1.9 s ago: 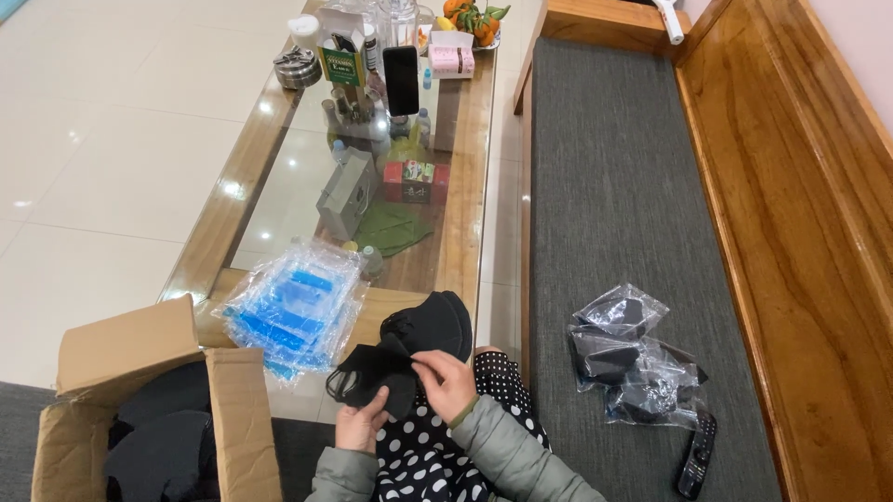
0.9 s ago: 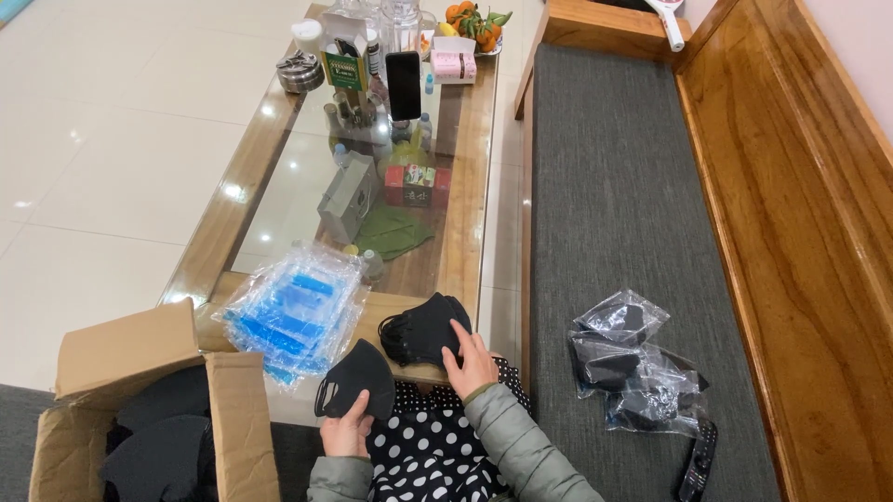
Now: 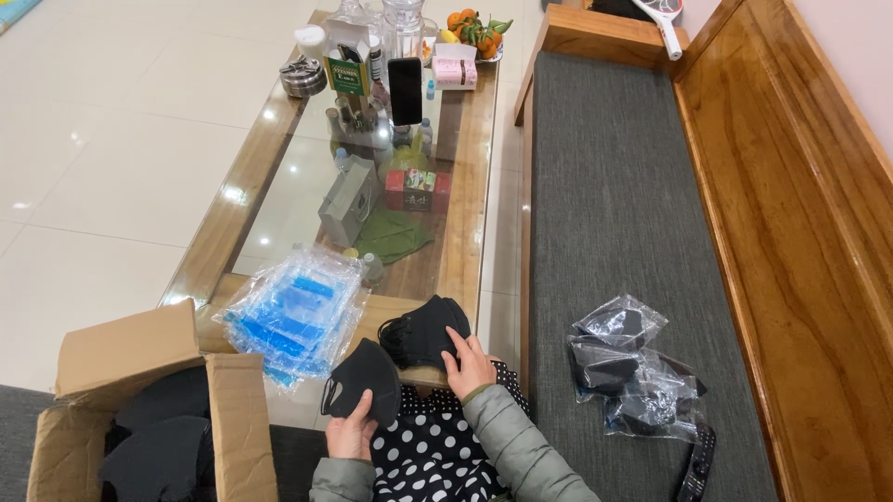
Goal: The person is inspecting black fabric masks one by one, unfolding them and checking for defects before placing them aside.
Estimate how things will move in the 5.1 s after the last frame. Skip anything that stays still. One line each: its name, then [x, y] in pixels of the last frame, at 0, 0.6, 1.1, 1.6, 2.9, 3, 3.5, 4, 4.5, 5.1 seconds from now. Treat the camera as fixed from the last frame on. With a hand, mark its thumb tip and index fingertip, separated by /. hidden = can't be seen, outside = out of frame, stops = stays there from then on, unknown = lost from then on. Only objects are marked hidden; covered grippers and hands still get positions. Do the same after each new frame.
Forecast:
small bunch of black fabric masks: [363, 383] [379, 386] [397, 399] [387, 386] [375, 389] [376, 389] [383, 391] [382, 391] [391, 394] [381, 392]
left hand: [369, 392]/[365, 407] [382, 392]/[377, 385] [403, 402]/[364, 422] [400, 393]/[362, 417] [378, 400]/[370, 387] [379, 399]/[370, 387] [385, 398]/[375, 387] [384, 399]/[374, 388] [394, 398]/[389, 389] [390, 399]/[388, 389]
right hand: [444, 351]/[447, 326] [446, 346]/[449, 325] [416, 367]/[417, 351] [413, 388]/[415, 381] [446, 350]/[450, 327] [445, 349]/[449, 327] [446, 349]/[450, 326] [447, 346]/[449, 325] [421, 363]/[415, 353] [408, 384]/[396, 378]

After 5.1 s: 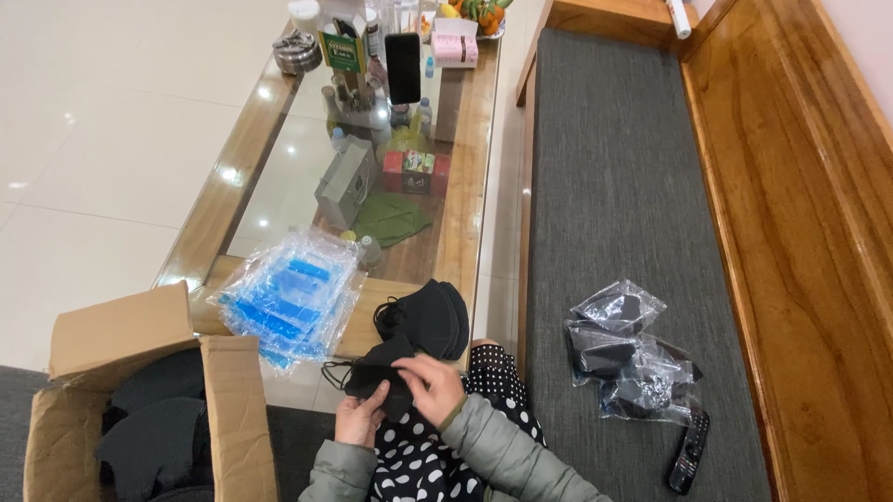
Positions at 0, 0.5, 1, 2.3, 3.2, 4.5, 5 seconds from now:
small bunch of black fabric masks: [377, 378] [348, 378] [357, 379] [376, 375] [427, 318] hidden hidden
left hand: [386, 385]/[384, 375] [352, 385]/[333, 414] [362, 386]/[353, 396] [380, 382]/[375, 375] [379, 386]/[367, 372] [410, 333]/[409, 291] [407, 345]/[416, 299]
right hand: [404, 371]/[392, 364] [441, 331]/[448, 322] [443, 334]/[448, 314] [394, 378]/[399, 361] [441, 323]/[450, 306] [420, 333]/[436, 310] [433, 343]/[436, 311]

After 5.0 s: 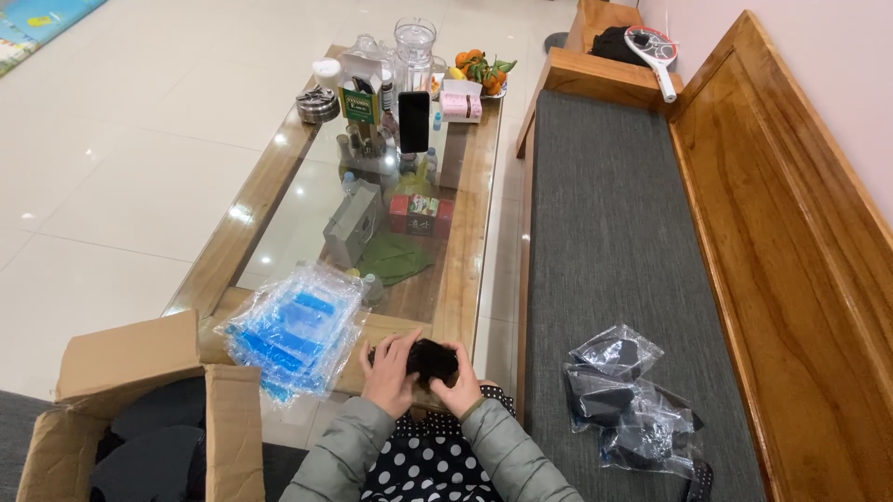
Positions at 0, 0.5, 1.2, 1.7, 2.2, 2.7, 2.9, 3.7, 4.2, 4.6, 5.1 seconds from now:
stack of black fabric masks: [427, 360] [424, 365] [424, 363] [424, 364] [418, 357] [409, 376] [406, 378] [406, 385] [413, 376] [429, 359] [429, 360]
left hand: [409, 378]/[419, 332] [401, 394]/[421, 340] [408, 386]/[423, 336] [403, 385]/[423, 332] [401, 360]/[363, 337] [380, 365]/[407, 364] [385, 370]/[406, 368] [393, 374]/[413, 375] [382, 361]/[389, 363] [327, 348]/[315, 322] [309, 343]/[314, 325]
right hand: [434, 377]/[438, 345] [435, 379]/[435, 356] [431, 380]/[432, 347] [431, 375]/[430, 354] [427, 367]/[430, 345] [416, 382]/[418, 362] [412, 385]/[417, 364] [403, 398]/[402, 370] [406, 383]/[412, 361] [424, 363]/[428, 354] [422, 366]/[428, 358]

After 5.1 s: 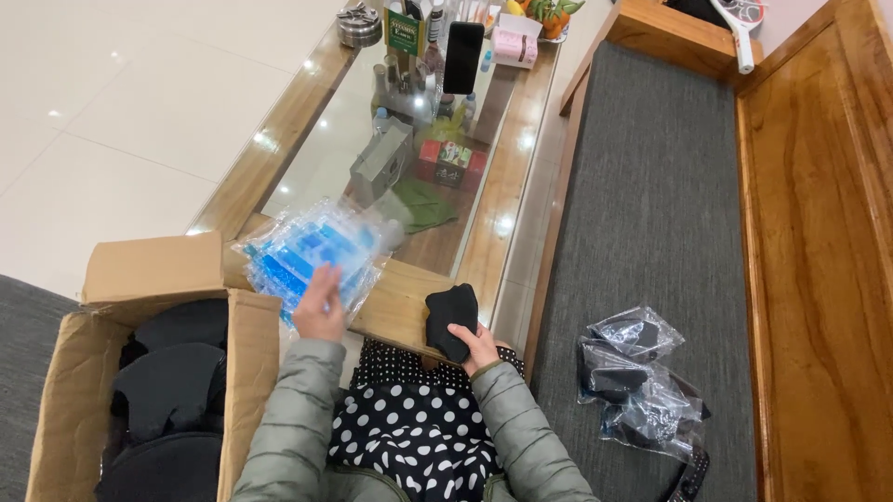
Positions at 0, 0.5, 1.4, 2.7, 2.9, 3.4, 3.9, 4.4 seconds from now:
stack of black fabric masks: [452, 319] [493, 317] [454, 344] [442, 336] [450, 344] [409, 331] [459, 322] [452, 321]
clear plastic bag with blue print: [339, 254] [403, 316] [430, 294] [442, 333] [450, 344] [410, 334] [458, 328] [453, 321]
left hand: [335, 285]/[342, 268] [393, 333]/[407, 311] [437, 336]/[441, 332] [431, 349]/[434, 333] [409, 344]/[426, 330] [396, 340]/[405, 325] [424, 336]/[398, 289] [443, 339]/[434, 305]
right hand: [445, 324]/[452, 317] [481, 319]/[499, 308] [441, 347]/[448, 324] [450, 352]/[454, 309] [468, 355]/[456, 314] [464, 332]/[511, 282] [456, 334]/[500, 284] [465, 335]/[520, 290]

